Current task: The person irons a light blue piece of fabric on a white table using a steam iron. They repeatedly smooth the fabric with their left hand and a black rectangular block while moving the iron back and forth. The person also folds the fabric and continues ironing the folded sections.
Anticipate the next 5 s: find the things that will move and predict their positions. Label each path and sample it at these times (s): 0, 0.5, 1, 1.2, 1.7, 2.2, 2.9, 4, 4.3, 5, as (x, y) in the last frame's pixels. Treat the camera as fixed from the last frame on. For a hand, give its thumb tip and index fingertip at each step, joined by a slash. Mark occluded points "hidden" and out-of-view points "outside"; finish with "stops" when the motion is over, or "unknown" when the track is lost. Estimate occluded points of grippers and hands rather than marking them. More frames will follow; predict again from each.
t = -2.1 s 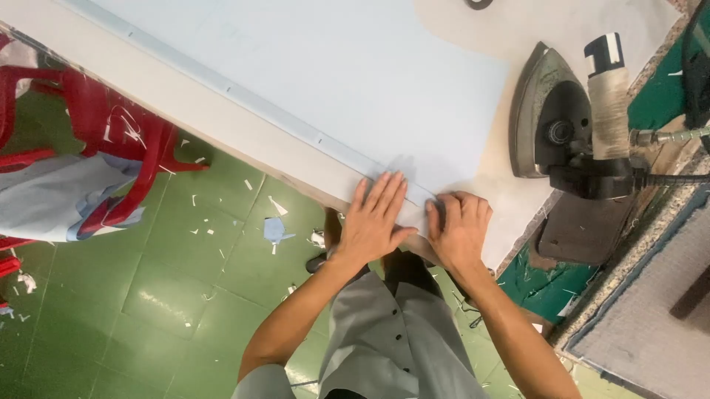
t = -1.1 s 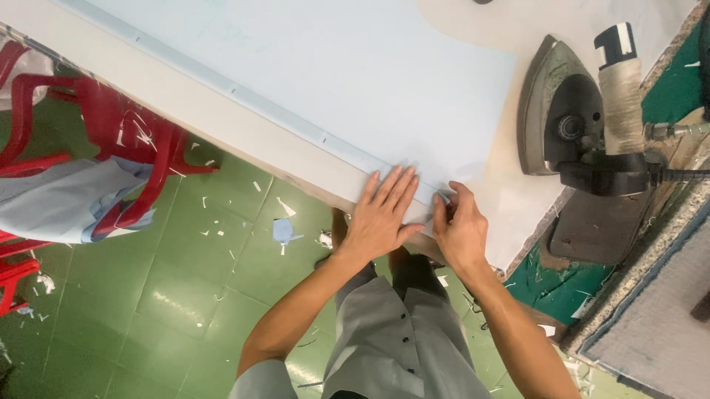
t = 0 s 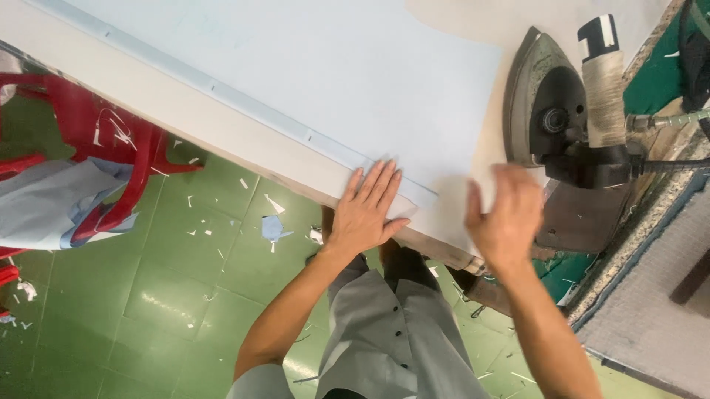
steam iron: (559, 113) (562, 112) (489, 202) (452, 210) (447, 210) (438, 205) (389, 174) (384, 175) (384, 174) (344, 146)
left hand: (413, 219)/(402, 172) (412, 219)/(400, 172) (373, 203)/(351, 157) (376, 203)/(358, 155) (353, 184)/(329, 132) (351, 184)/(330, 128) (169, 93)/(125, 57) (276, 148)/(252, 93) (276, 145)/(254, 91) (282, 144)/(256, 90)
right hand: (470, 182)/(494, 163) (581, 95)/(604, 81) (503, 198)/(526, 161) (446, 216)/(464, 185) (437, 223)/(463, 197) (424, 222)/(455, 192) (373, 189)/(402, 162) (383, 197)/(391, 153) (383, 197)/(392, 153) (336, 159)/(352, 127)

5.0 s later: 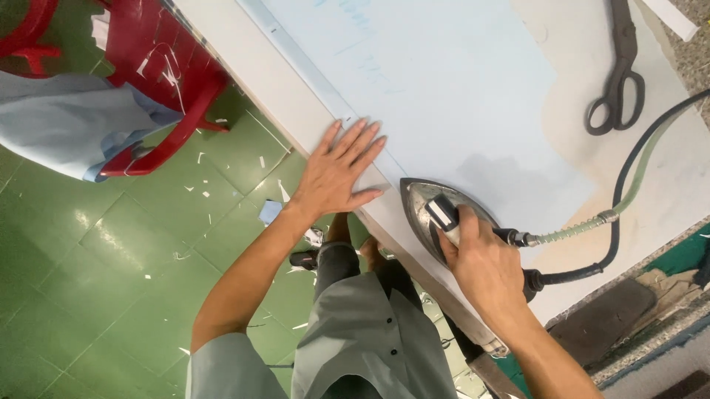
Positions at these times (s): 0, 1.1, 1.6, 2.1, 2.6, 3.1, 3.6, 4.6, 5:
steam iron: (453, 225) (448, 221) (434, 203) (403, 157) (410, 164) (422, 157) (423, 161) (544, 230) (546, 232)
black rectangular block: hidden hidden hidden hidden hidden outside outside (457, 252) (487, 296)
left hand: (386, 192)/(388, 139) (356, 152)/(353, 98) (354, 151)/(352, 98) (352, 150)/(349, 96) (364, 54)/outside outside outside (448, 264)/(487, 258) (471, 310)/(507, 300)
right hand: (441, 233)/(465, 211) (431, 233)/(458, 205) (419, 212)/(450, 193) (380, 165)/(413, 149) (381, 165)/(409, 148) (376, 163)/(404, 151) (381, 169)/(404, 155) (536, 220)/(566, 197) (549, 215)/(572, 195)

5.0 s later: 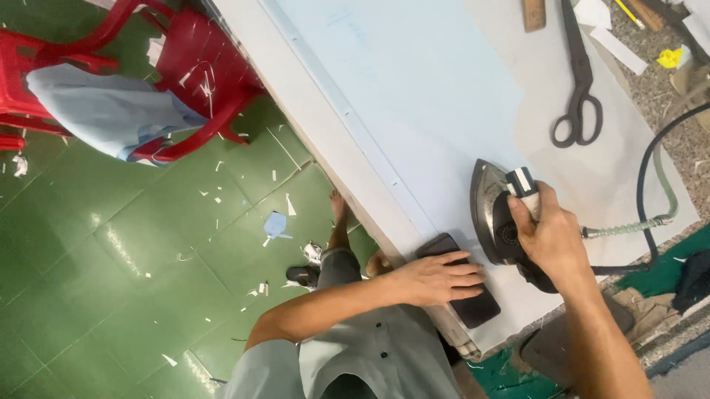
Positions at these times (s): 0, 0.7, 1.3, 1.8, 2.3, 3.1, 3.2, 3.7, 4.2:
steam iron: (510, 219) (393, 158) (397, 167) (396, 161) (368, 122) (373, 132) (376, 137) (399, 166) (403, 169)
black rectangular block: (458, 280) (414, 235) stops
left hand: (446, 302)/(478, 289) (328, 111)/(334, 72) (326, 107)/(332, 72) (324, 103)/(331, 66) outside (313, 93)/(323, 58) (315, 92)/(324, 56) (323, 106)/(328, 78) (327, 73)/(319, 69)
right hand: (510, 199)/(535, 189) (374, 163)/(397, 145) (401, 220)/(412, 185) (377, 168)/(407, 147) (354, 134)/(380, 106) (354, 140)/(381, 116) (357, 144)/(384, 124) (383, 176)/(406, 155) (384, 178)/(411, 160)

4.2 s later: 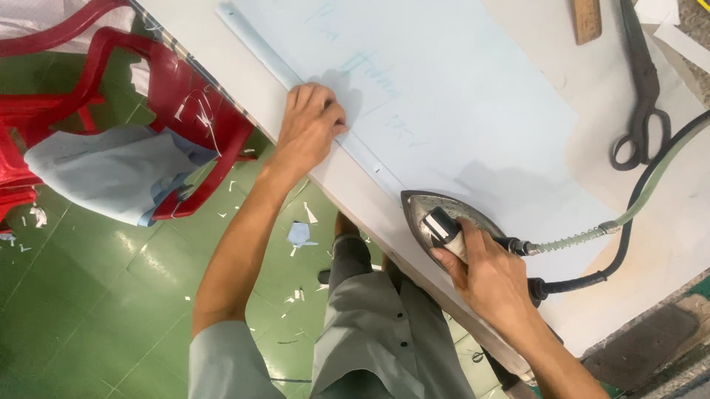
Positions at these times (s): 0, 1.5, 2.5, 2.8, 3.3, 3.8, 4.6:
steam iron: (455, 237) (403, 184) (392, 174) (363, 146) (369, 145) (358, 148) (377, 158)
left hand: (346, 124)/(337, 124) (287, 99)/(282, 54) (323, 135)/(321, 89) (286, 104)/(286, 59) (275, 92)/(273, 46) (272, 90)/(254, 38) (303, 139)/(300, 92)
right hand: (436, 252)/(461, 223) (388, 194)/(419, 172) (370, 185)/(405, 161) (343, 155)/(378, 141) (347, 155)/(378, 137) (404, 186)/(366, 168) (362, 172)/(390, 148)

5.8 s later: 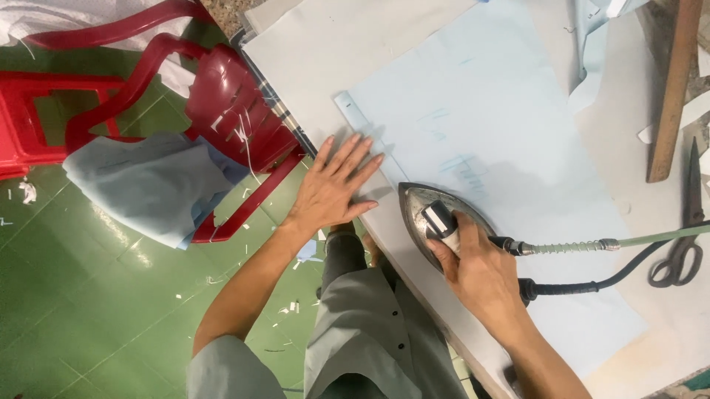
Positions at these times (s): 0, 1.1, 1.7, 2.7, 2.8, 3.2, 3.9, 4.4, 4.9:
steam iron: (448, 229) (442, 211) (441, 212) (442, 217) (442, 216) (442, 217) (434, 200) (432, 197) (424, 183)
left hand: (382, 202)/(385, 158) (365, 183)/(369, 138) (362, 167)/(360, 120) (340, 89)/(338, 88) (351, 97)/(337, 91) (350, 96)/(341, 95) (353, 95)/(341, 95) stops
right hand: (429, 244)/(457, 218) (423, 221)/(454, 204) (423, 222)/(454, 205) (424, 227)/(453, 208) (424, 227)/(453, 208) (422, 227)/(453, 206) (415, 207)/(447, 191) (415, 203)/(446, 191) (405, 187)/(439, 179)

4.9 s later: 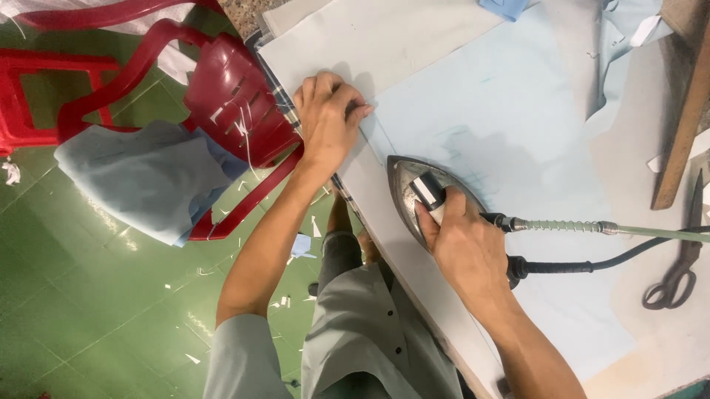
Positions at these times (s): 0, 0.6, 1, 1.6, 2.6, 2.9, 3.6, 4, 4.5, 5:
steam iron: (438, 205) (427, 188) (405, 152) (400, 143) (403, 167) (404, 165) (387, 153) (396, 106) (541, 219) (555, 341)
black rectangular block: (508, 387) (508, 387) (508, 387) (508, 387) hidden hidden (432, 242) (421, 229) (415, 124) (466, 253)
left hand: (373, 108)/(359, 104) (373, 108)/(357, 100) (370, 98)/(343, 89) (422, 217)/(395, 197) (487, 323)/(497, 310) (479, 311)/(485, 301) (453, 278)/(449, 278) (448, 280)/(453, 263) (392, 144)/(414, 109) (416, 240)/(466, 226)
right hand: (419, 208)/(454, 201) (408, 190)/(446, 183) (386, 154)/(427, 152) (368, 138)/(405, 134) (375, 135)/(403, 129) (373, 134)/(408, 133) (355, 128)/(384, 129) (350, 86)/(383, 80) (501, 205)/(536, 206) (531, 334)/(549, 330)

